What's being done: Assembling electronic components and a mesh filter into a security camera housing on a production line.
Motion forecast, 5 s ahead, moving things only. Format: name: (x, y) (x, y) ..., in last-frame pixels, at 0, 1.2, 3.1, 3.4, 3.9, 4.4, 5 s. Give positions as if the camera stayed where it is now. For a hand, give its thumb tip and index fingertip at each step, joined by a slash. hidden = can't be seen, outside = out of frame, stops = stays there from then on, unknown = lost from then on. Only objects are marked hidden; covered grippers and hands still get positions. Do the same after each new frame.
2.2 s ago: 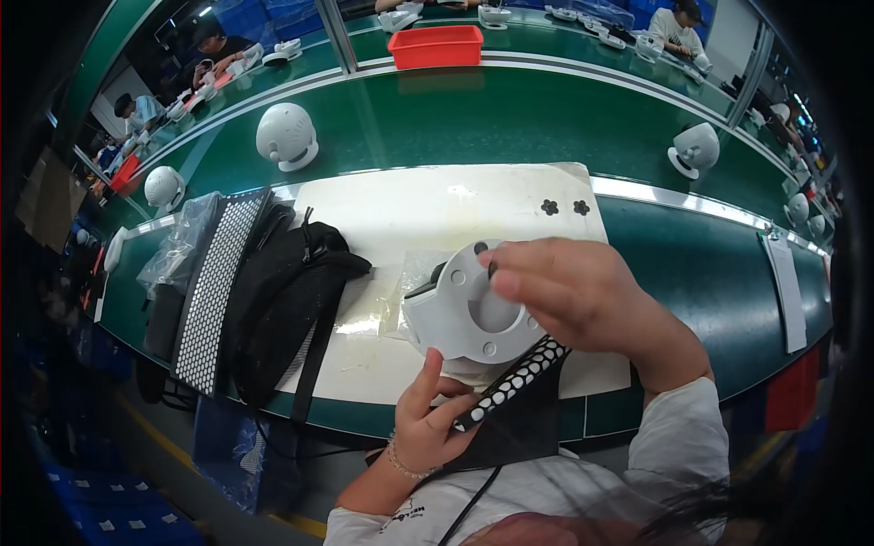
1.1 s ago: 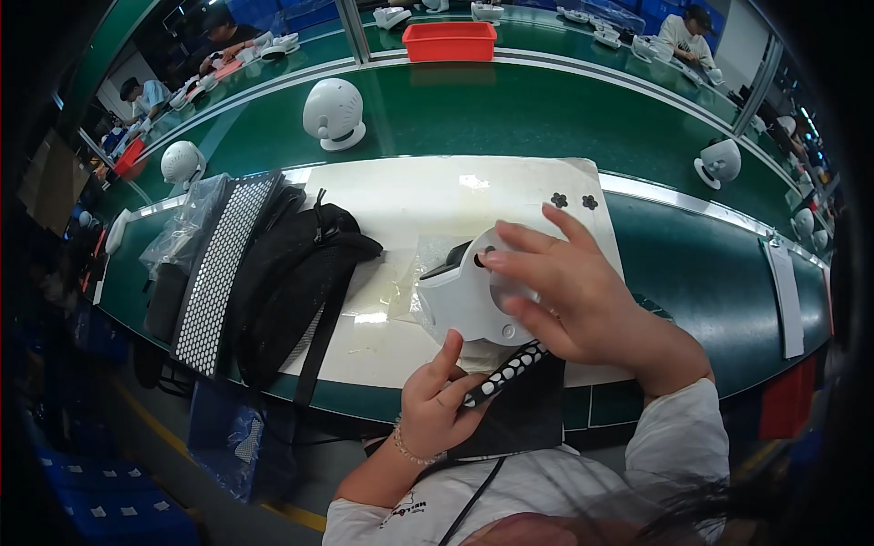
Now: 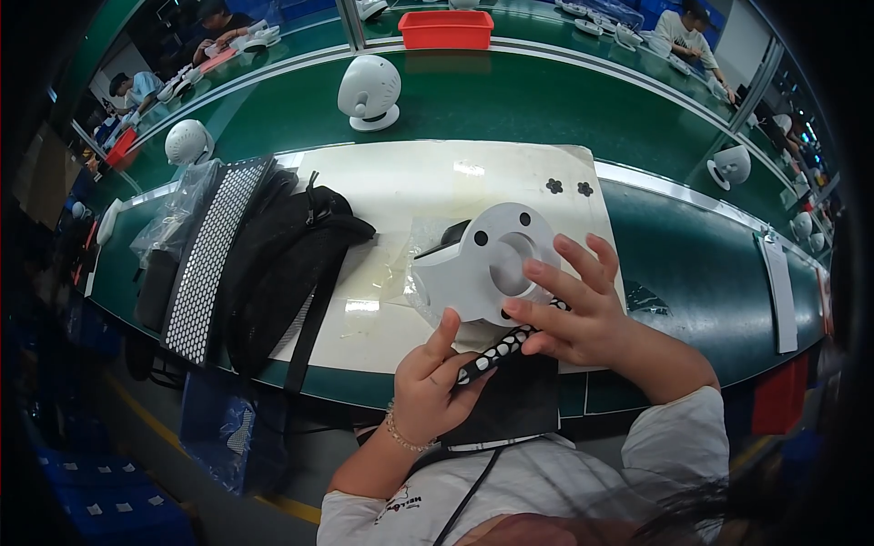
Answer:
white round device with ring base: (481, 268) (501, 264) (652, 122) (691, 126) stops
white round device with ring base: (370, 91) (370, 91) (370, 91) (370, 91) (536, 92) (487, 267) (483, 270)
left hand: (481, 370)/(471, 356) (474, 367)/(463, 363) (482, 376)/(471, 361) (482, 373)/(473, 354) (490, 370)/(479, 337) (471, 375)/(452, 359) (456, 372)/(439, 365)
right hand: (524, 343)/(511, 309) (556, 295)/(556, 287) (628, 167)/(622, 159) (522, 157)/(519, 147) (512, 116)/(512, 105) (520, 241)/(512, 207) (547, 345)/(544, 324)

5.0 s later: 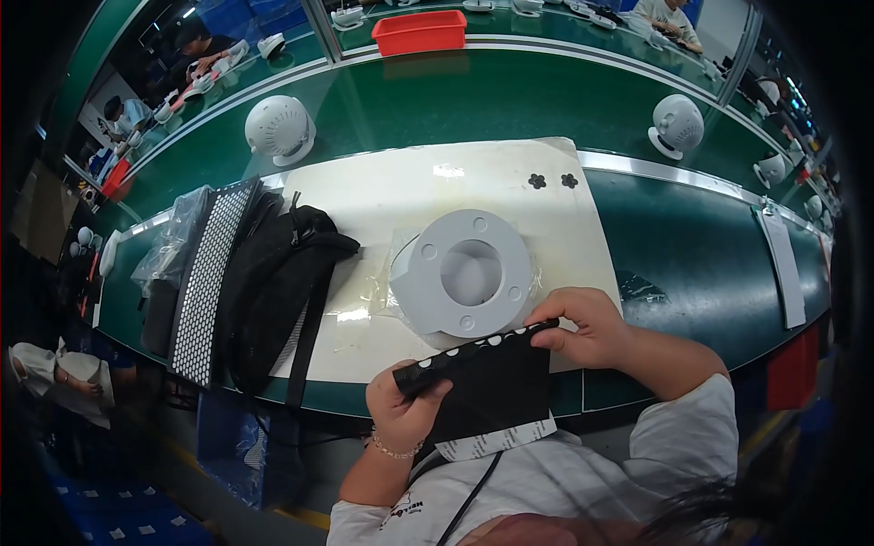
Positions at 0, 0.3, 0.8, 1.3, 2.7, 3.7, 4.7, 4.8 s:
white round device with ring base: (462, 276) (462, 276) (462, 276) (462, 276) (451, 286) (437, 286) (462, 281) (465, 278)
left hand: (446, 378)/(429, 372) (451, 380)/(430, 377) (460, 383)/(439, 388) (465, 382)/(444, 377) (471, 384)/(452, 373) (470, 379)/(450, 371) (470, 380)/(446, 378) (470, 380)/(446, 377)
right hand: (535, 345)/(530, 325) (539, 343)/(539, 332) (525, 381)/(515, 380) (517, 259)/(511, 206) (476, 257)/(457, 198) (498, 325)/(501, 316) (519, 364)/(520, 355) (524, 370)/(528, 366)

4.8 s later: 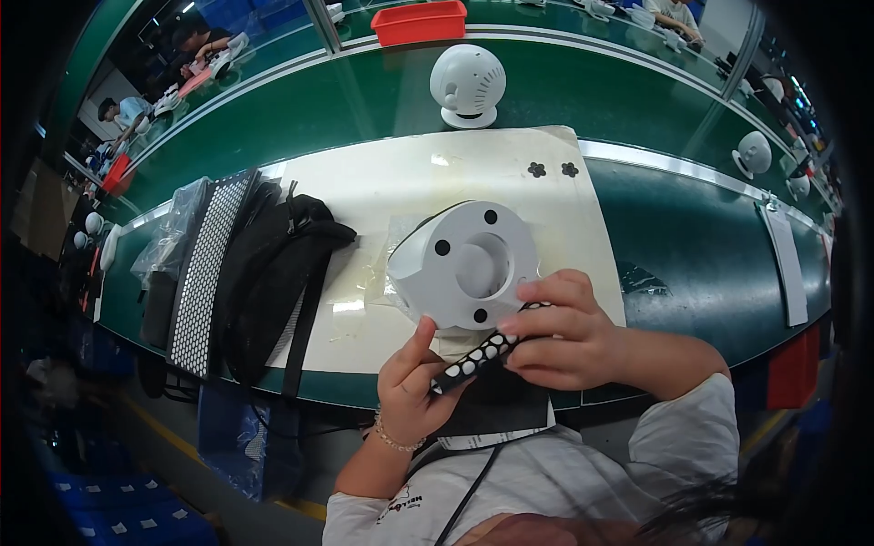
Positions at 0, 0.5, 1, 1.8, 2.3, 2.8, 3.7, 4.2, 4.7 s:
white round device with ring base: (462, 266) (469, 265) (471, 260) (499, 234) (648, 101) (680, 104) stops
white round device with ring base: (467, 85) (467, 85) (467, 85) (467, 85) (467, 85) (597, 88) (460, 264) stops
black sheet of round adhesive pads: (493, 374) (494, 363) (498, 363) (504, 362) (508, 358) (506, 357) (507, 361) (486, 365) (483, 365)
right hand: (523, 362)/(527, 358) (534, 298)/(535, 286) (535, 293)/(534, 283) (552, 250)/(530, 226) (629, 134)/(627, 126) (563, 135)/(570, 116) (502, 204)/(489, 220) (525, 339)/(527, 310) (531, 335)/(538, 314)

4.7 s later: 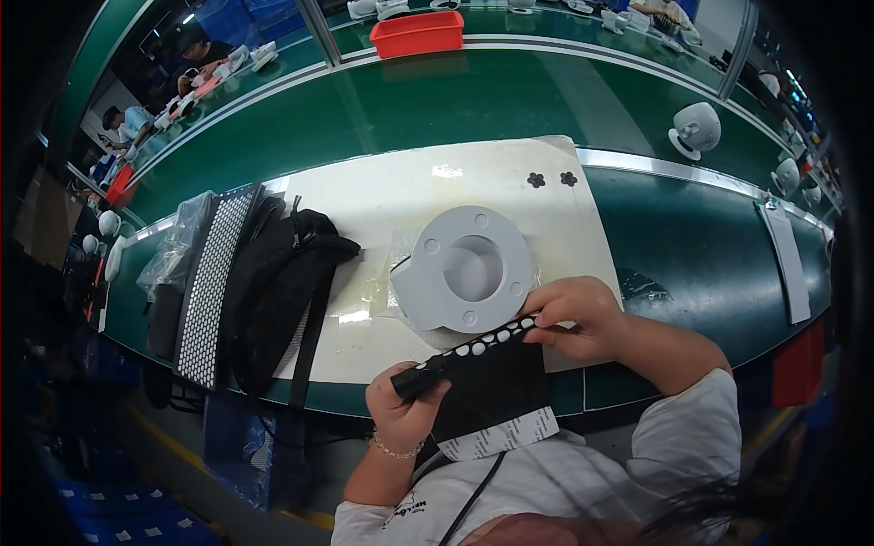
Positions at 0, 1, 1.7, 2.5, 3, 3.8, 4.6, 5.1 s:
white round device with ring base: (463, 273) (463, 273) (462, 275) (457, 284) (452, 287) (457, 277) (460, 273) (469, 272)
black sheet of round adhesive pads: (485, 374) (495, 387) (508, 367) (513, 373) (504, 382) (506, 375) (503, 374) (500, 383)
left hand: (447, 379)/(430, 374) (472, 391)/(459, 385) (475, 378)/(459, 369) (476, 382)/(461, 371) (476, 382)/(461, 370) (478, 378)/(460, 368) (473, 377)/(460, 366) (464, 383)/(455, 369)
right hand: (531, 344)/(537, 324) (503, 393)/(481, 395) (506, 211)/(473, 153) (467, 250)/(441, 197) (482, 268)/(440, 234) (498, 325)/(495, 321) (504, 358)/(496, 323) (498, 388)/(494, 387)

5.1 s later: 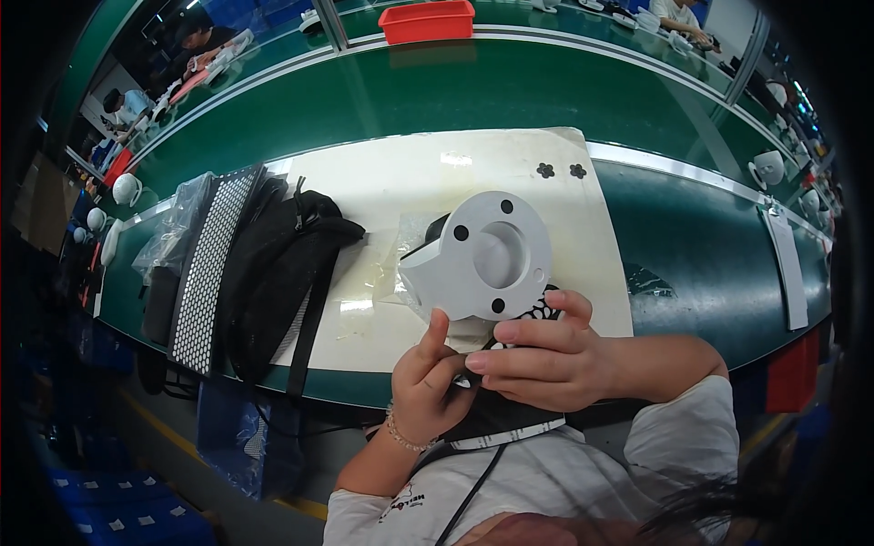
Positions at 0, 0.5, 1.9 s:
white round device with ring base: (478, 259) (475, 261) (638, 109)
right hand: (508, 379)/(504, 378) (546, 283)/(551, 274) (619, 139)/(620, 130)

